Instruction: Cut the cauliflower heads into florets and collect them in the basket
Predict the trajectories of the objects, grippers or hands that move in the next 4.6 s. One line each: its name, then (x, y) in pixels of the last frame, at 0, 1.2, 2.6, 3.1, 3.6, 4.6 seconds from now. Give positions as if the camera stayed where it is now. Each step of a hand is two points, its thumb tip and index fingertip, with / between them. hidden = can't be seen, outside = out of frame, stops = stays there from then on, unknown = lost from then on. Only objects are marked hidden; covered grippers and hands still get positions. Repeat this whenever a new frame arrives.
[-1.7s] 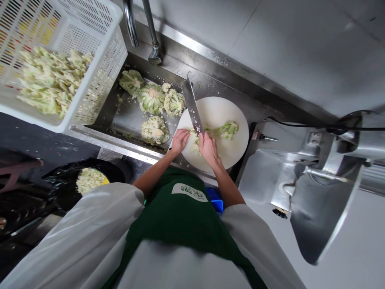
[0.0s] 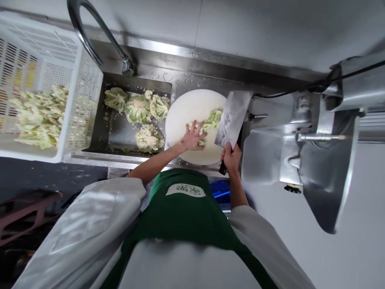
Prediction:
steel cleaver: (232, 123) (231, 149) (214, 147) (216, 149) (211, 144) (225, 129)
handful of cut cauliflower florets: (200, 135) (195, 118) outside hidden hidden hidden
small bunch of cauliflower bits: hidden (191, 141) (191, 141) (191, 141) (191, 141) (49, 121)
left hand: (204, 146)/(207, 134) (197, 110)/(196, 113) outside outside (148, 130)/(149, 129) (71, 120)/(56, 112)
right hand: (229, 144)/(227, 148) (229, 166)/(226, 169) (213, 162)/(216, 163) (213, 163)/(219, 166) (213, 163)/(215, 164) (228, 146)/(229, 147)

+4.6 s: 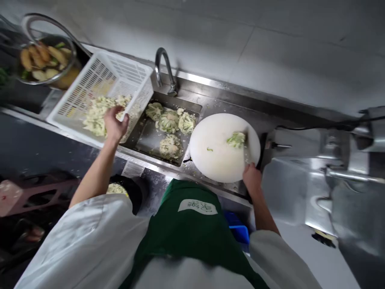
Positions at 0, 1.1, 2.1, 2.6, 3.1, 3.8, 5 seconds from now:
steel cleaver: (248, 151) (235, 156) (234, 160) (234, 161) (233, 155) (207, 141) (206, 136)
green cauliflower core with leaves: (236, 140) (80, 211) hidden hidden hidden hidden hidden
small cauliflower branch: (180, 112) (180, 112) (180, 112) (179, 114) (181, 122) (202, 143) (202, 142)
left hand: (133, 117)/(127, 110) (80, 203)/(76, 206) (194, 117)/(194, 114) (185, 115)/(182, 112) (181, 125)/(180, 122) (205, 144)/(202, 140) (201, 144)/(199, 144)
right hand: (249, 168)/(250, 169) (237, 173)/(239, 176) (232, 175)/(232, 179) (232, 175)/(231, 179) (232, 165)/(235, 167) (213, 162)/(212, 156) (214, 149)/(213, 146)

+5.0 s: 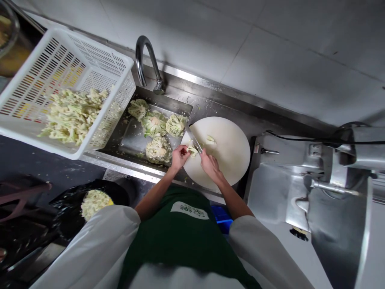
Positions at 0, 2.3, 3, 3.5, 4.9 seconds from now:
steel cleaver: (196, 142) (219, 163) (234, 167) hidden (218, 183)
small cauliflower branch: (191, 149) (52, 99) hidden hidden hidden
left hand: (191, 151)/(188, 151) (43, 97)/(63, 106) (207, 146)/(209, 136) (210, 157)/(209, 148) (159, 150)/(159, 146)
right hand: (204, 157)/(203, 153) (212, 179)/(216, 169) (231, 177)/(234, 181) unknown

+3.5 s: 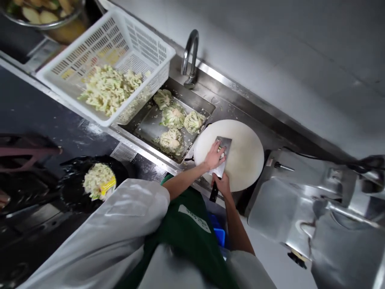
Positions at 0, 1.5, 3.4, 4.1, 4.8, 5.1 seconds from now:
steel cleaver: hidden (230, 183) (230, 168) stops
cauliflower head: (194, 122) (194, 122) (196, 120) (185, 120) (173, 119) (181, 123)
left hand: (226, 158)/(226, 149) (174, 141)/(174, 137) (197, 129)/(199, 122) unknown

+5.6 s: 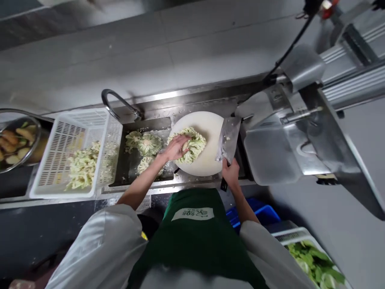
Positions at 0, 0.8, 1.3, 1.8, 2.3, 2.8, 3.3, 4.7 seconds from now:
steel cleaver: (228, 141) (210, 129) (213, 128) (199, 123) (216, 120) (197, 126) (191, 127) (209, 135)
left hand: (189, 149)/(192, 141) (197, 141)/(194, 141) (196, 144)/(195, 142) (196, 145)/(194, 144) (197, 144)/(194, 143) (193, 143)/(189, 142) (190, 145)/(187, 143) unknown
right hand: (224, 159)/(224, 159) (207, 149)/(207, 150) (210, 146)/(210, 146) (201, 142)/(202, 143) (214, 138)/(214, 140) (203, 145)/(204, 147) (197, 145)/(198, 147) (208, 151)/(206, 152)

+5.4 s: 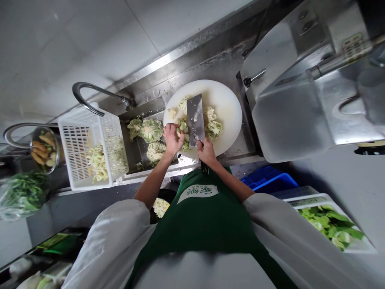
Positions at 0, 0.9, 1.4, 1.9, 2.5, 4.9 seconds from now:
steel cleaver: (196, 123) hidden hidden (200, 113) (194, 111) (185, 125)
cauliflower head: (184, 132) (191, 128) (190, 130) (187, 127) (182, 129) (205, 121)
trimmed cauliflower stalk: hidden (184, 130) (184, 126) (185, 129) (171, 138) (131, 232)
left hand: (183, 130)/(179, 127) (190, 127)/(184, 124) (189, 123)/(185, 124) (194, 131)/(186, 123) (171, 136)/(169, 134) (127, 221)/(135, 220)

